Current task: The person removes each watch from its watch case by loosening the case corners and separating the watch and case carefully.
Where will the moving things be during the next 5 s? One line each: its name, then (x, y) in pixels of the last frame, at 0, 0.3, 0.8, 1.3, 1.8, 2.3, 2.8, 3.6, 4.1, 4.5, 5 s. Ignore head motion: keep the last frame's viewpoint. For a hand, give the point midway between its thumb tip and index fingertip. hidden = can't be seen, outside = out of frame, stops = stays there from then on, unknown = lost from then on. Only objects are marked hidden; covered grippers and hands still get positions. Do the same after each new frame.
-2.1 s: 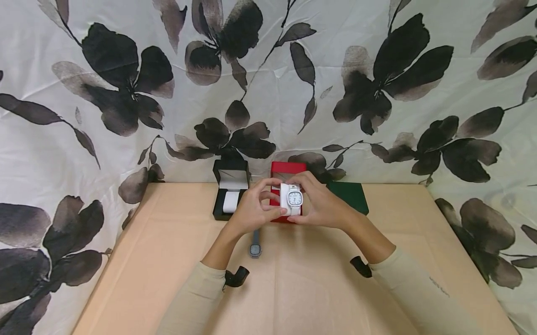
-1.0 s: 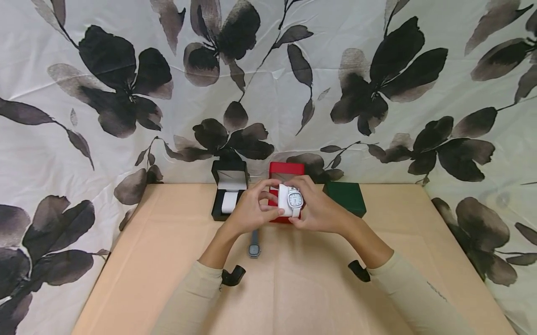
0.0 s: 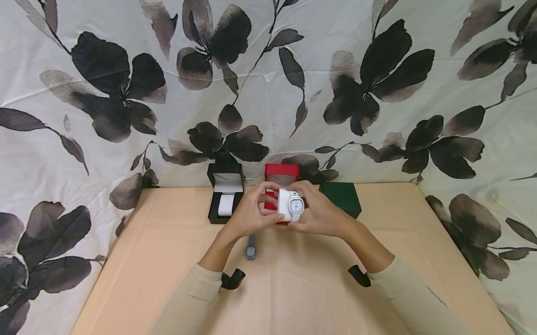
white wristwatch: (296, 206) (294, 204) (294, 203) (294, 205) (294, 208) (295, 210) (302, 214) (305, 206) (302, 208) (299, 213) (294, 224)
white watch cushion: (286, 205) (284, 204) (284, 203) (283, 204) (283, 207) (283, 209) (280, 205) (273, 203) (268, 203) (265, 203) (263, 204)
left hand: (288, 203) (286, 202) (286, 200) (285, 202) (284, 204) (284, 206) (282, 203) (273, 201) (268, 201) (265, 200) (263, 202)
right hand: (294, 208) (293, 207) (293, 207) (294, 207) (293, 210) (294, 212) (300, 210) (306, 201) (304, 203) (300, 210) (294, 222)

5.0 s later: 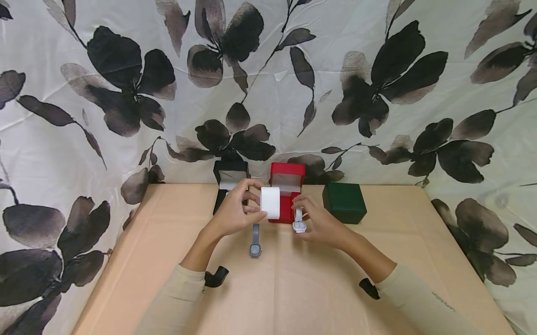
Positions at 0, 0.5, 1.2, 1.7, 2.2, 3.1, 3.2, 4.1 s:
white wristwatch: (300, 223) (295, 235) (292, 245) (291, 248) (292, 251) stops
right hand: (300, 222) (295, 234) (292, 245) (290, 249) (291, 250) (301, 228) (303, 225) (305, 204)

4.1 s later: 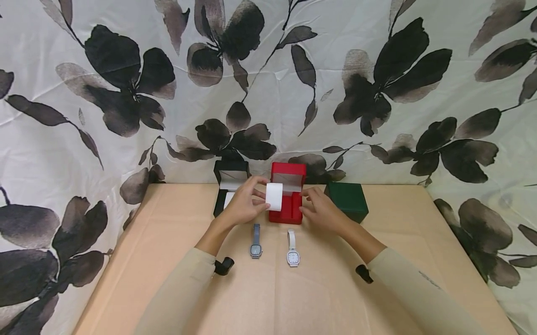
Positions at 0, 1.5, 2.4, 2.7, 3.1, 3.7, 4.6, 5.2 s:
white watch cushion: (274, 196) (286, 195) (287, 203) stops
left hand: (275, 195) (289, 193) (291, 201) (291, 201) (290, 201) (290, 200) (290, 195) (293, 194)

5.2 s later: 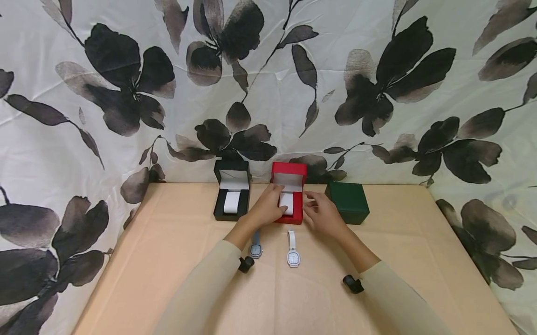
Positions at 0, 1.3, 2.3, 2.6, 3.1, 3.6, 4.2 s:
left hand: (292, 197) (330, 212) (341, 215) (341, 216) stops
right hand: (310, 201) (359, 200) (358, 205) (359, 204) (360, 206) (360, 207) (360, 202)

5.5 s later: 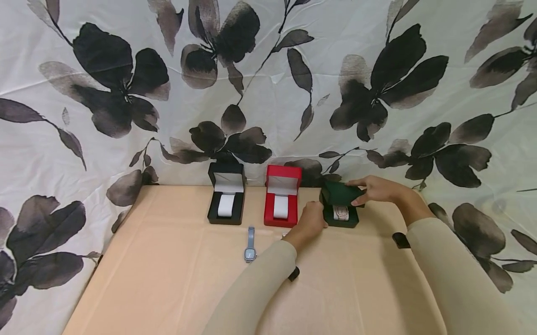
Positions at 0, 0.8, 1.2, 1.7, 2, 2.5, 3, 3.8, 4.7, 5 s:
left hand: (334, 220) (333, 217) (332, 217) (333, 218) (333, 218) (332, 217) (333, 221) (336, 209) (345, 200) (347, 205)
right hand: (354, 194) (358, 180) (360, 172) (365, 171) (366, 169) (365, 165) (369, 171) (370, 183) (361, 199) (359, 204)

